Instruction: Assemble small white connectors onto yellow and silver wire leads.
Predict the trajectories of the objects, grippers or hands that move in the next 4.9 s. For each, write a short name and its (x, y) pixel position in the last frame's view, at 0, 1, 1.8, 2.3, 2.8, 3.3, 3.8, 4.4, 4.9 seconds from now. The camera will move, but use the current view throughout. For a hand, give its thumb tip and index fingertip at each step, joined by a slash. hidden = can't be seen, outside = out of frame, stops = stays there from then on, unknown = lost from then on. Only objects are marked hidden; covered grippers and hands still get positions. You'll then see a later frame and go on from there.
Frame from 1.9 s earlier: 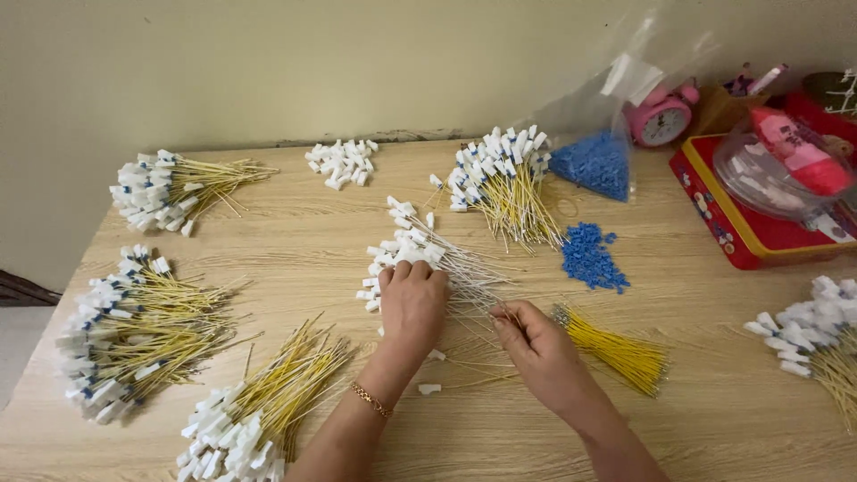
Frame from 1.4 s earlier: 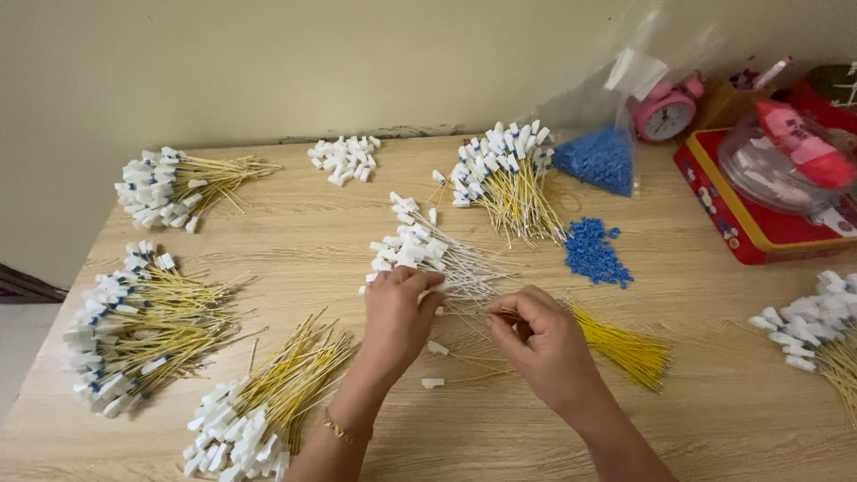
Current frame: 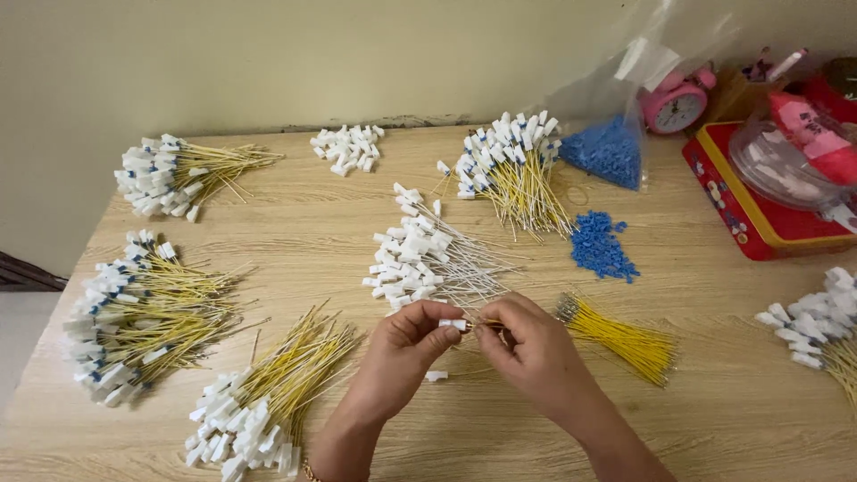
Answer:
white connector with white lead: (453, 325) (443, 342) (443, 342) hidden hidden hidden hidden hidden hidden
white connector with white lead: hidden hidden (444, 317) (451, 321) (452, 323) (456, 326) (442, 344) stops
few yellow wire leads: (493, 325) (485, 325) (489, 326) (480, 321) (490, 320) (486, 325) (472, 345) (490, 321) (479, 311)
left hand: (455, 331)/(462, 318) (437, 287)/(433, 272) (451, 325)/(454, 310) (448, 324)/(456, 321) (447, 323)/(456, 315) (451, 325)/(458, 317) (443, 320)/(444, 309) (431, 295)/(425, 283) (433, 313)/(436, 298)
right hand: (479, 332)/(481, 323) (475, 340)/(482, 338) (474, 332)/(475, 322) (469, 331)/(466, 322) (479, 329)/(481, 322) (476, 330)/(480, 323) (472, 356)/(474, 348) (487, 333)/(482, 312) (473, 318)/(471, 304)

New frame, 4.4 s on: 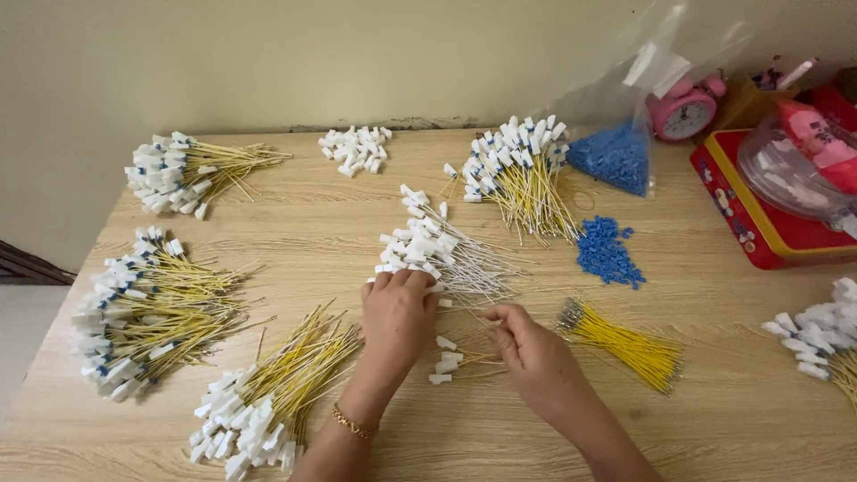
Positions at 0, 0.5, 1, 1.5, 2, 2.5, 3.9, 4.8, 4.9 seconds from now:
white connector with white lead: hidden (436, 305) (442, 316) (449, 319) (454, 323) (457, 338) (449, 342) hidden hidden
white connector with white lead: hidden hidden hidden hidden hidden hidden (392, 283) (497, 375) (498, 385)
few yellow wire leads: (493, 323) (482, 312) (475, 317) (477, 320) (480, 325) (477, 340) (504, 357) hidden hidden
small bunch of yellow wire leads: hidden hidden hidden hidden hidden hidden (630, 288) (562, 367) (558, 378)
left hand: (434, 295)/(428, 284) (436, 314)/(439, 299) (443, 323)/(445, 307) (449, 325)/(453, 309) (455, 328)/(459, 313) (460, 343)/(465, 334) (390, 288)/(387, 279) (512, 373)/(519, 356) (513, 382)/(517, 366)
right hand: (489, 334)/(485, 314) (477, 320)/(475, 306) (477, 325)/(477, 314) (480, 327)/(481, 319) (479, 329)/(485, 319) (478, 341)/(484, 334) (629, 299)/(636, 299) (540, 379)/(537, 366) (534, 388)/(529, 376)

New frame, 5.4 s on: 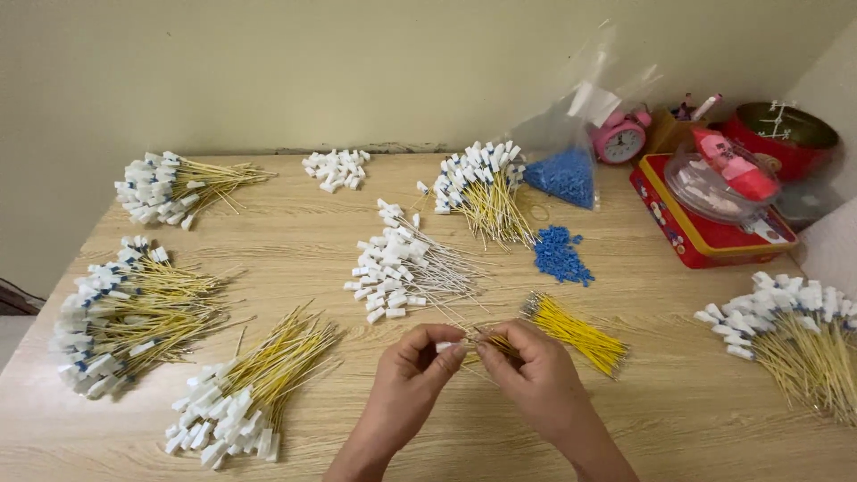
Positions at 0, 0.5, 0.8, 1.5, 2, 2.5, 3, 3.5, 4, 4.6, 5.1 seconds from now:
white connector with white lead: (447, 348) (439, 341) (442, 329) (442, 331) (436, 332) (417, 329) (417, 329) (417, 329) (417, 329) hidden hidden
white connector with white lead: hidden hidden hidden hidden hidden hidden hidden (339, 263) (415, 311) (440, 327) (443, 333)
small bunch of yellow wire leads: (499, 343) (495, 338) (492, 332) (476, 332) (465, 331) (448, 335) (459, 305) (469, 313) (474, 319) (472, 326) (470, 330)
left hand: (460, 350)/(462, 340) (449, 345)/(457, 338) (435, 331)/(448, 323) (432, 320)/(451, 332) (430, 324)/(444, 335) (407, 305)/(411, 309) (351, 280)/(349, 271) (340, 267)/(342, 258) (414, 314)/(418, 304) (429, 322)/(439, 316) (433, 329)/(440, 323)
right hand: (482, 350)/(486, 344) (474, 346)/(476, 345) (475, 339)/(479, 328) (459, 339)/(460, 326) (454, 339)/(458, 329) (446, 344)/(445, 333) (451, 314)/(445, 302) (456, 319)/(454, 315) (458, 329)/(457, 321) stops

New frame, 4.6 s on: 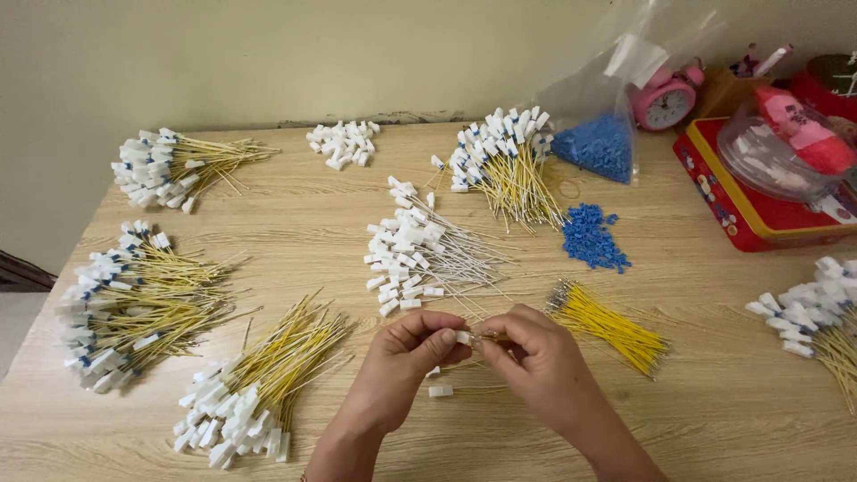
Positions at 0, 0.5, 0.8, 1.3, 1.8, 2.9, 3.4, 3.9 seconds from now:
white connector with white lead: (462, 337) (465, 343) (460, 350) (435, 345) (435, 345) hidden hidden hidden
white connector with white lead: hidden hidden hidden hidden (388, 285) (453, 332) (455, 336) (463, 345)
small bunch of yellow wire leads: (499, 339) (497, 343) (488, 349) (507, 319) (505, 323) (499, 330) (501, 329) (489, 337)
left hand: (449, 334)/(461, 325) (454, 338)/(461, 331) (453, 347)/(459, 342) (387, 296)/(378, 288) (384, 296)/(382, 283) (452, 336)/(456, 319) (455, 337)/(457, 321) (460, 348)/(462, 335)
right hand: (483, 347)/(485, 337) (481, 349)/(480, 337) (478, 357)/(478, 351) (496, 334)/(489, 303) (486, 333)/(479, 323) (488, 334)/(491, 325) (487, 338)/(490, 332) (479, 346)/(488, 342)

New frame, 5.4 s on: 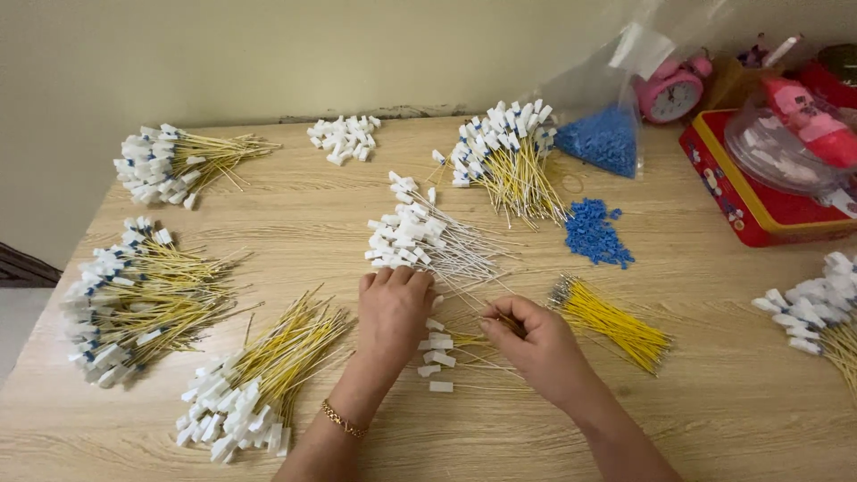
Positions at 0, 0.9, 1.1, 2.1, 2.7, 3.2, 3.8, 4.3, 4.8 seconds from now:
white connector with white lead: hidden (453, 316) (460, 324) (463, 323) (464, 326) (443, 333) stops
white connector with white lead: hidden hidden hidden hidden hidden hidden hidden (420, 260) (434, 298)
small bunch of yellow wire leads: (506, 319) (506, 324) (505, 327) (508, 322) (493, 328) (477, 327) (498, 303) (499, 303) (482, 305)
left hand: (433, 293)/(427, 286) (452, 312)/(461, 308) (451, 314)/(467, 313) (455, 315)/(468, 311) (459, 315)/(470, 316) (422, 271)/(424, 262) (423, 260)/(426, 247) (422, 268)/(423, 254) (439, 309)/(441, 293)
right hand: (487, 327)/(484, 321) (494, 328)/(494, 317) (489, 331)/(492, 323) (488, 330)/(489, 321) (478, 331)/(482, 322) (470, 336)/(469, 325) (485, 304)/(489, 298) (479, 304)/(476, 298) (467, 309)/(466, 296)

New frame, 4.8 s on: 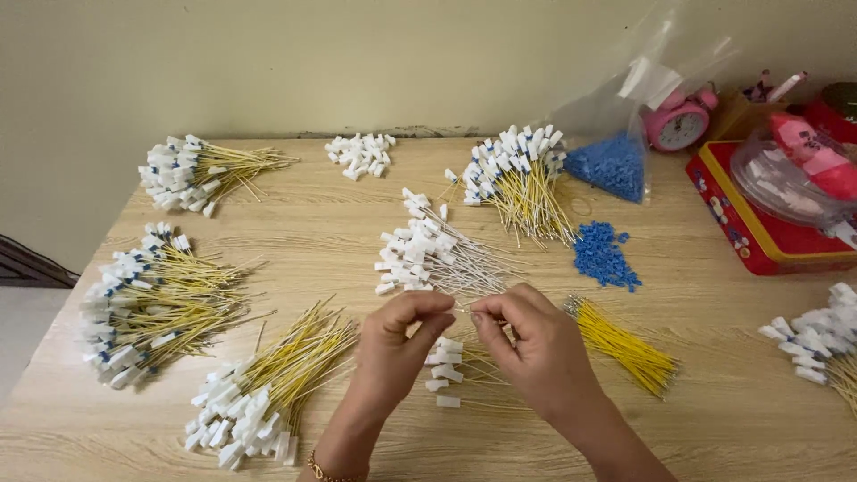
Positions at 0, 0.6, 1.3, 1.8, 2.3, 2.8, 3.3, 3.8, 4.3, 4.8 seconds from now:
white connector with white lead: (446, 309) (451, 323) (463, 333) (469, 338) (454, 345) (454, 345) (454, 345) hidden hidden hidden
white connector with white lead: hidden hidden hidden hidden hidden hidden (426, 292) (452, 325) (469, 333) (469, 333)
small bunch of yellow wire leads: (493, 317) (506, 334) (510, 342) (503, 341) (486, 348) (491, 331) (504, 335) (510, 339) stops
left hand: (450, 320)/(452, 305) (450, 330)/(455, 314) (451, 319)/(471, 327) (456, 320)/(473, 329) (449, 306)/(453, 309) (423, 281)/(426, 271) (438, 297)/(434, 283) (453, 325)/(462, 312) (462, 329)/(474, 317) (459, 325)/(468, 321)
right hand: (478, 321)/(478, 309) (490, 340)/(495, 331) (492, 343)/(501, 336) (489, 343)/(495, 338) (478, 353)/(484, 352) (488, 340)/(487, 333) (487, 335)/(496, 332) (486, 337)/(487, 326) (489, 339)/(492, 331) (492, 342)/(496, 335)

